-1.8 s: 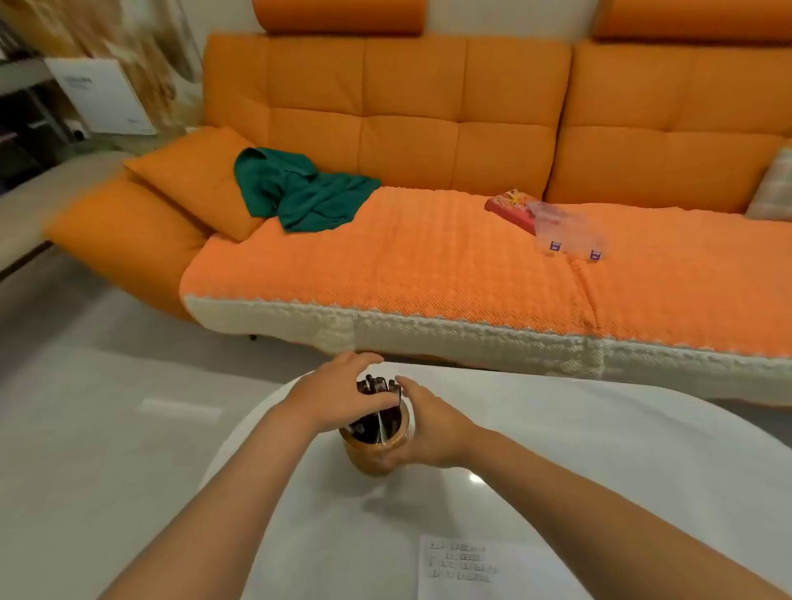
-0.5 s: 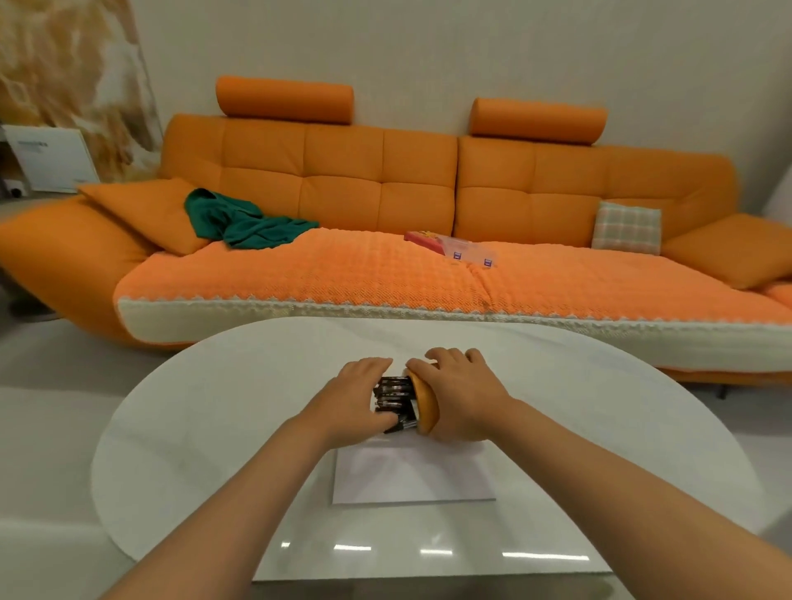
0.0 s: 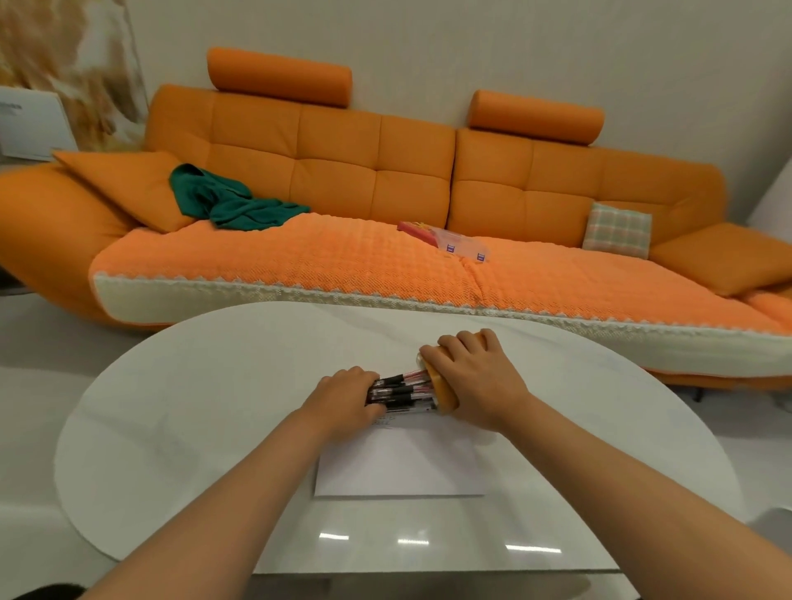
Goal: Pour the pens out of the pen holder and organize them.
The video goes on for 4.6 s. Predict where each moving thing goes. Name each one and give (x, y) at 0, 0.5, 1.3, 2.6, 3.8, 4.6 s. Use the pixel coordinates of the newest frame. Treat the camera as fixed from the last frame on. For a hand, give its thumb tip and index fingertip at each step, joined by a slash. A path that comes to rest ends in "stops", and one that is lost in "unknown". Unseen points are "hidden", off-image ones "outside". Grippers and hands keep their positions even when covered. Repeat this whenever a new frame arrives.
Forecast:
round wooden pen holder: (443, 384) (494, 373) (393, 327) (298, 325) stops
bunch of gel pens: (396, 393) (429, 392) (418, 403) (394, 397) (389, 370) (286, 403)
left hand: (385, 406)/(381, 387) (429, 419)/(422, 366) (372, 306)/(363, 283) (383, 377)/(379, 345) (388, 371)/(374, 325) (282, 415)/(274, 380)
right hand: (437, 401)/(429, 355) (505, 391)/(477, 345) (376, 337)/(402, 287) (402, 422)/(395, 351) (409, 377)/(389, 358) (300, 423)/(292, 372)

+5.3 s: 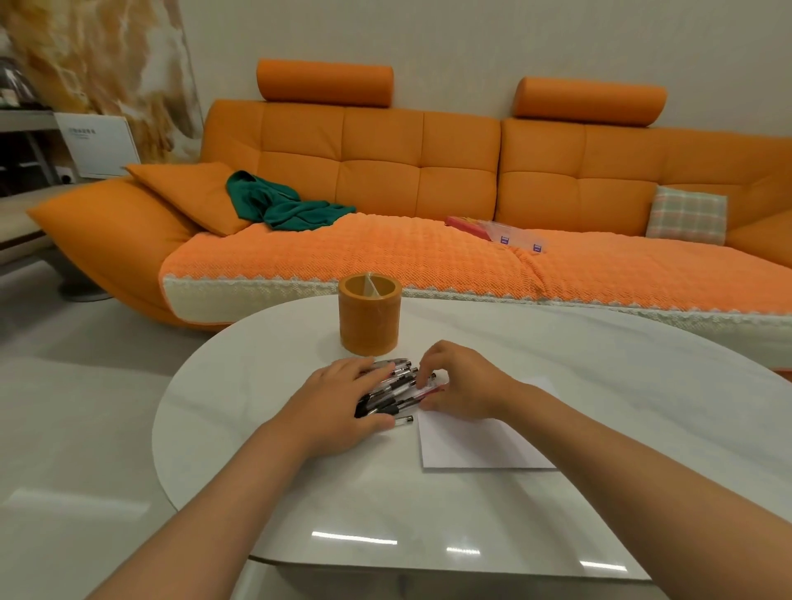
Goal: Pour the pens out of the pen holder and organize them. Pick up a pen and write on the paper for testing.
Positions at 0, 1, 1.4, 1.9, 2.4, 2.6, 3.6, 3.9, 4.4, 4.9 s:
bunch of gel pens: (387, 390) (342, 388) stops
clear pen with black grip: (421, 386) (494, 392) (502, 378) (504, 382) (524, 393) (519, 379) (514, 372) (508, 385) stops
left hand: (395, 414)/(393, 357) (414, 387)/(433, 369) (467, 377)/(472, 346) (478, 376)/(474, 375) (487, 383)/(484, 384) (464, 379)/(468, 370) (462, 386)/(459, 363) stops
right hand: (418, 402)/(413, 381) (496, 402)/(484, 379) (507, 372)/(497, 370) (486, 381)/(480, 384) (488, 387)/(480, 386) (512, 374)/(496, 355) (479, 390)/(479, 390) (467, 395)/(473, 396) (465, 397)/(476, 399) (466, 399)/(479, 400)

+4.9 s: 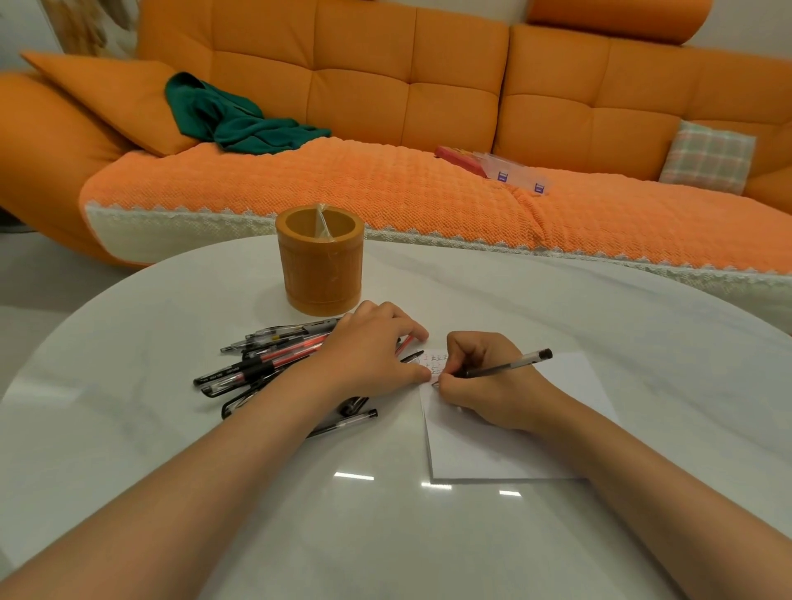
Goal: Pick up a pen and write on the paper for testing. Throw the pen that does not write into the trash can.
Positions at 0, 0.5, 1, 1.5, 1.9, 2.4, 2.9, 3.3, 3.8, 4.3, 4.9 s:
clear pen with black grip: (495, 369) (496, 371) (495, 373) (500, 365) (524, 349) (522, 367) (500, 358) (521, 353) (525, 352) (509, 369) (561, 403)
left hand: (435, 365)/(434, 327) (435, 367)/(432, 327) (434, 366)/(433, 326) (435, 366)/(432, 326) (415, 342)/(417, 321) (422, 334)/(423, 331) (434, 337)/(440, 342) (435, 326)/(440, 331) (445, 329)/(452, 342) (473, 348)/(477, 364) (518, 373)/(519, 395)
right hand: (441, 379)/(457, 382) (441, 381)/(458, 385) (440, 382)/(455, 386) (445, 377)/(459, 381) (466, 347)/(453, 342) (493, 333)/(476, 322) (487, 350)/(470, 346) (503, 341)/(487, 339) (503, 343)/(485, 346) (466, 370)/(492, 384) (515, 402)/(526, 391)

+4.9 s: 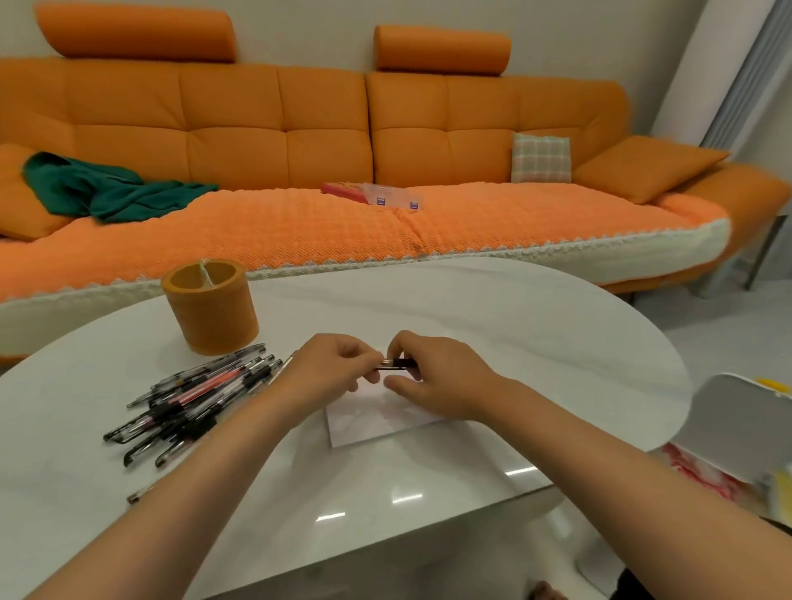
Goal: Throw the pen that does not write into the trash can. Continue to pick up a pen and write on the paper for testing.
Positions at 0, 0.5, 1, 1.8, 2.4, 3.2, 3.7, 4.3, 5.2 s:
clear pen with black grip: (401, 364) (627, 356) (770, 467) outside hidden hidden hidden hidden hidden
clear pen with black grip: (167, 476) (167, 476) hidden hidden hidden (252, 411) (323, 351) (359, 338) (378, 336)
left hand: (380, 354)/(385, 369) (560, 342)/(554, 333) (704, 392)/(685, 368) (667, 373)/(657, 353) (350, 353)/(352, 345) (247, 430)/(241, 415) (321, 362)/(319, 354) (335, 337)/(332, 329) (311, 350)/(313, 353)
right hand: (384, 375)/(393, 365) (599, 356)/(591, 348) (743, 452)/(745, 459) (713, 377)/(706, 389) (388, 357)/(376, 356) (283, 400)/(280, 398) (328, 347)/(320, 350) (342, 343)/(340, 344) (367, 319)/(342, 325)

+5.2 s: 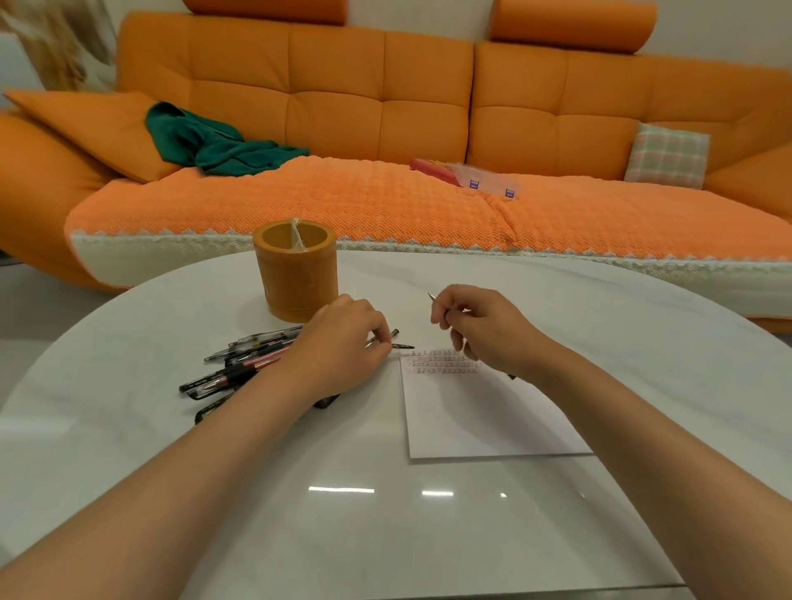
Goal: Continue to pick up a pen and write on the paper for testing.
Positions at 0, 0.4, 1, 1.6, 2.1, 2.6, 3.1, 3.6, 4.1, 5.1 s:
clear pen with black grip: (470, 335) (483, 329) (468, 347) (464, 352) (465, 353) (465, 355) (464, 356) (482, 338) (468, 340) (443, 338)
left hand: (392, 336)/(393, 340) (418, 358)/(409, 330) (417, 357)/(406, 314) (417, 358)/(406, 317) (417, 358)/(407, 319) (417, 359)/(407, 320) (416, 359)/(406, 321) (416, 360)/(406, 323) (402, 355)/(400, 345) (419, 340)/(419, 338)
right hand: (460, 313)/(432, 315) (438, 324)/(419, 338) (424, 368)/(433, 370) (415, 368)/(432, 370) (417, 369)/(435, 371) (417, 370)/(435, 373) (415, 371)/(433, 375) (429, 351)/(441, 354) (470, 322)/(439, 302) (422, 347)/(431, 349)

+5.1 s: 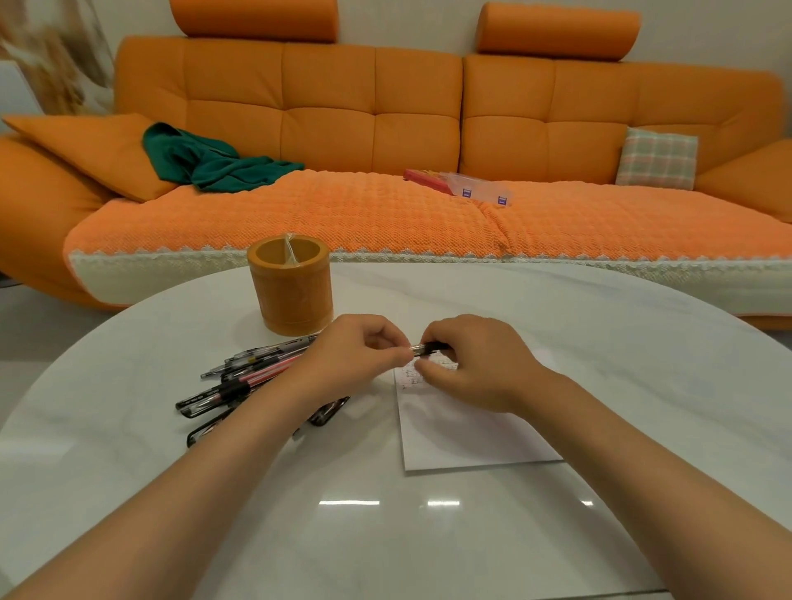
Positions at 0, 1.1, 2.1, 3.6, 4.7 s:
clear pen with black grip: (436, 348) (439, 323) (431, 321) stops
red pen with black grip: hidden (370, 371) (412, 338) (475, 356) (464, 363)
left hand: (412, 350)/(412, 349) (386, 375)/(370, 365) (377, 341)/(381, 353) (389, 353)/(392, 352) (411, 370)/(404, 345)
right hand: (414, 358)/(424, 359) (448, 320)/(432, 307) (442, 327)/(425, 324) (457, 331)/(434, 332) (418, 381)/(430, 379)

